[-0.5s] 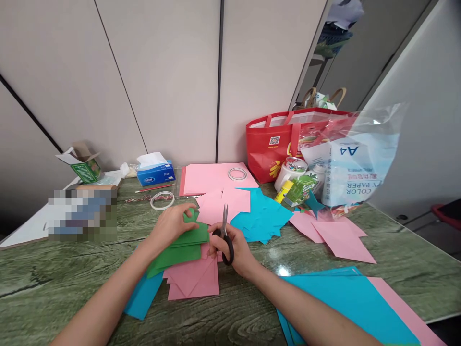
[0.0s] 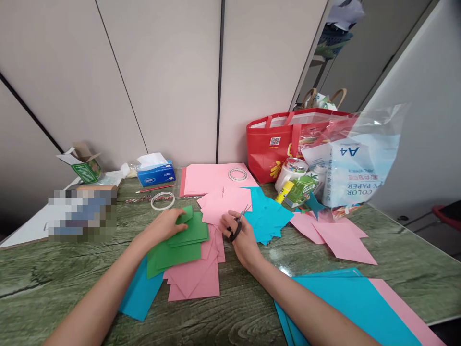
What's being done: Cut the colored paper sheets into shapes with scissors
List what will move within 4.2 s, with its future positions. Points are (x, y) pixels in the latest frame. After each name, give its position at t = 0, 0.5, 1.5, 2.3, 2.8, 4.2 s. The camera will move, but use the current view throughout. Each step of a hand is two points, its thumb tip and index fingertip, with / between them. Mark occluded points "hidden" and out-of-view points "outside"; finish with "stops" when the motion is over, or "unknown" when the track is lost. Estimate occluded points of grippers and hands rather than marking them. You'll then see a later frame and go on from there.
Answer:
black-handled scissors: (237, 223) (238, 223) (238, 222) (238, 223) (241, 220) (221, 241)
green paper sheet: (189, 224) (205, 213) (208, 220) (210, 197) (203, 205) (208, 187)
left hand: (187, 224)/(189, 215) (202, 228)/(228, 231) (197, 220)/(192, 185) (201, 203)/(193, 212) (179, 206)/(184, 199) (185, 197)/(185, 199)
right hand: (227, 216)/(230, 213) (226, 219)/(230, 212) (224, 220)/(226, 219) (223, 225)/(225, 213) (227, 218)/(232, 216) (210, 249)/(204, 233)

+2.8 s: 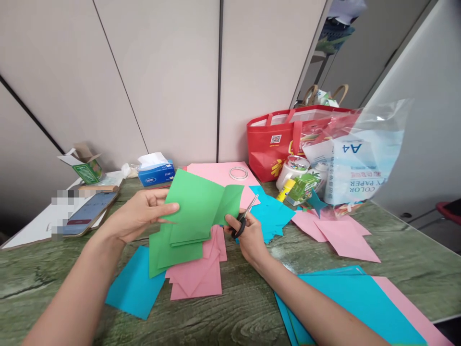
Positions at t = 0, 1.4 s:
black-handled scissors: (242, 218) (222, 240)
green paper sheet: (203, 204) (207, 186)
left hand: (180, 205)/(185, 198) (185, 196)/(185, 199)
right hand: (228, 216)/(233, 215) (211, 247)/(205, 232)

